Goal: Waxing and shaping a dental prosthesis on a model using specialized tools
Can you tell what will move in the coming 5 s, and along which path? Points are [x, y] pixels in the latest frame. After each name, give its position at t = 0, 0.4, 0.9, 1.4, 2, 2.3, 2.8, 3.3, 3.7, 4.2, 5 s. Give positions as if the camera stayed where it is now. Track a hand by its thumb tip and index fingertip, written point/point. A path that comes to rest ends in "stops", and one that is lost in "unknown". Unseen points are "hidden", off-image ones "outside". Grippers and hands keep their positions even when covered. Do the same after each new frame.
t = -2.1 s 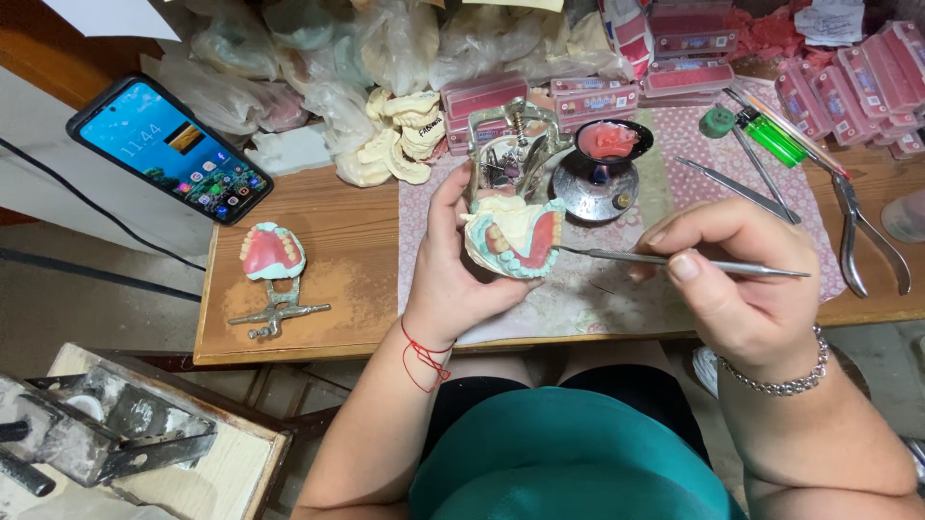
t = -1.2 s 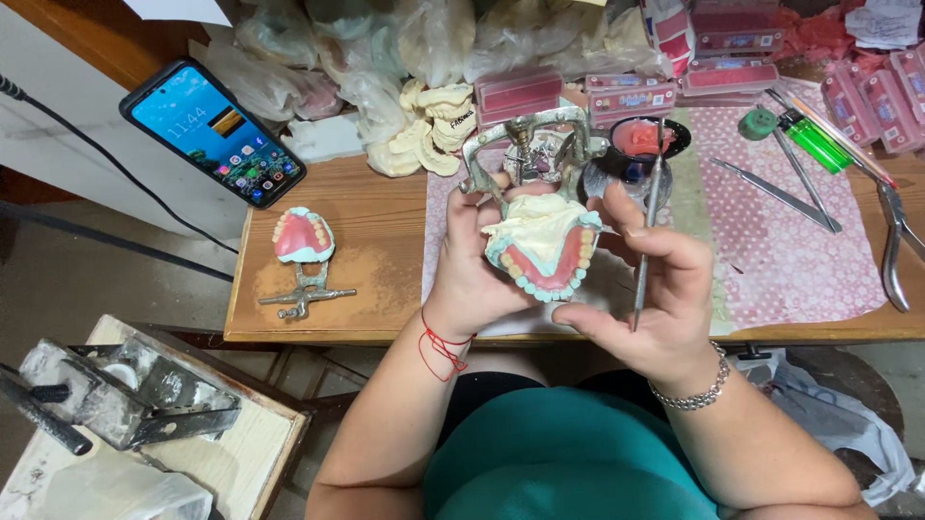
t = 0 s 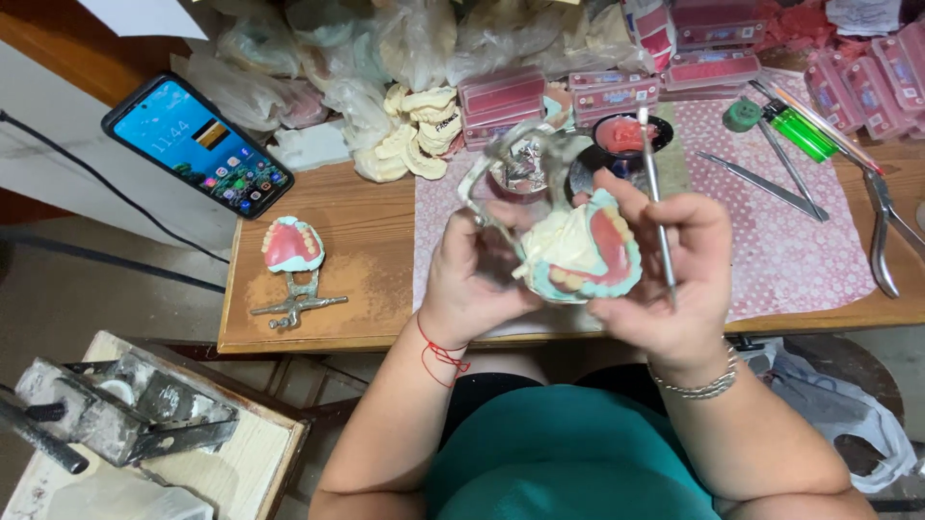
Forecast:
lower denture model on metal articulator: [564, 240] [556, 246] [534, 242] [527, 233] [526, 233] [528, 235] [529, 235] [530, 233] stops
metal wax spatula: [656, 207] [638, 206] [795, 157] [740, 167] [746, 177] [726, 176] [752, 180] [750, 163] [726, 166] [731, 203] [662, 284]
left hand: [555, 298]/[509, 223] [548, 312]/[523, 252] [542, 297]/[507, 254] [546, 286]/[504, 247] [546, 287]/[505, 249] [546, 287]/[505, 249] [545, 286]/[506, 248] stops
right hand: [591, 313]/[654, 221] [610, 283]/[631, 204] [806, 150]/[781, 133] [744, 156]/[713, 147] [760, 166]/[724, 161] [729, 166]/[701, 159] [756, 169]/[728, 157] [765, 156]/[750, 152] [752, 154]/[725, 155] [762, 192]/[727, 195] [674, 292]/[658, 281]

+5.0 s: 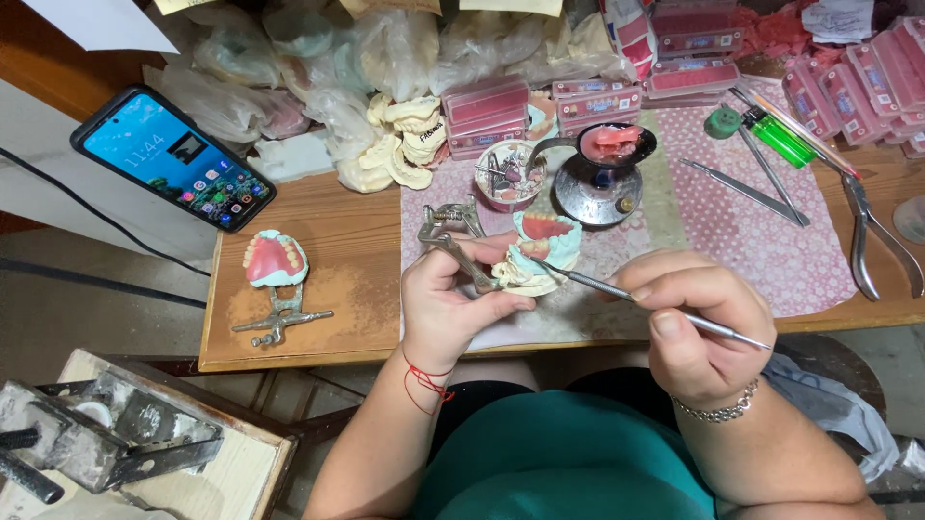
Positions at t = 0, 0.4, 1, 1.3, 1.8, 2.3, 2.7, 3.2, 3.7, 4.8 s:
lower denture model on metal articulator: [523, 253] [519, 252] [524, 260] [529, 265] [530, 270] [534, 274] [533, 273] [532, 273] [533, 273] [519, 243]
metal wax spatula: [650, 302] [747, 171] [727, 167] [708, 244] [690, 290] [690, 261] [679, 263] [679, 261] [681, 260] [711, 175]
left hand: [533, 302]/[499, 260] [527, 299]/[492, 255] [525, 303]/[490, 238] [527, 307]/[495, 239] [525, 304]/[495, 230] [526, 306]/[498, 227] [525, 306]/[498, 227] [526, 308]/[500, 229] [525, 307]/[498, 229] [519, 295]/[475, 269]
right hand: [663, 311]/[646, 298] [774, 163]/[746, 164] [752, 151]/[727, 155] [739, 234]/[708, 232] [693, 290]/[670, 277] [681, 261]/[671, 249] [675, 256]/[662, 251] [670, 256]/[660, 254] [674, 253]/[667, 249] [739, 168]/[716, 166]

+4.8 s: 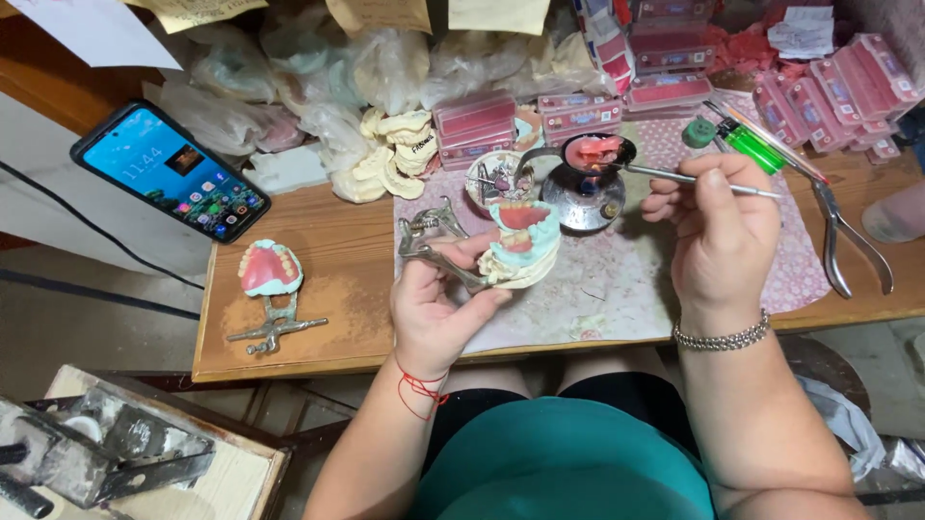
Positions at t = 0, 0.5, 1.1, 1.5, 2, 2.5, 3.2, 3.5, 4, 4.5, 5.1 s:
lower denture model on metal articulator: [507, 246] [507, 249] [503, 247] [504, 245] [508, 248] [522, 263] [543, 286] [549, 272] [532, 289] [523, 284] [522, 281]
metal wax spatula: [685, 179] [694, 184] [616, 326] [606, 324] [630, 295] [637, 223] [624, 242] [655, 238] [615, 247] [685, 234] [685, 182]
left hand: [508, 295]/[465, 270] [507, 290]/[480, 286] [505, 287]/[477, 287] [506, 286]/[472, 285] [514, 295]/[474, 282] [510, 315]/[477, 277] [513, 315]/[489, 227] [513, 293]/[460, 216] [545, 321]/[526, 270] [535, 315]/[523, 273] [533, 305]/[516, 266]
right hand: [709, 172]/[690, 172] [710, 178]/[700, 174] [619, 332]/[607, 315] [615, 342]/[603, 323] [653, 308]/[639, 292] [610, 294]/[629, 255] [563, 353]/[623, 273] [539, 339]/[626, 283] [506, 332]/[577, 292] [653, 234]/[660, 206] [695, 179]/[677, 171]

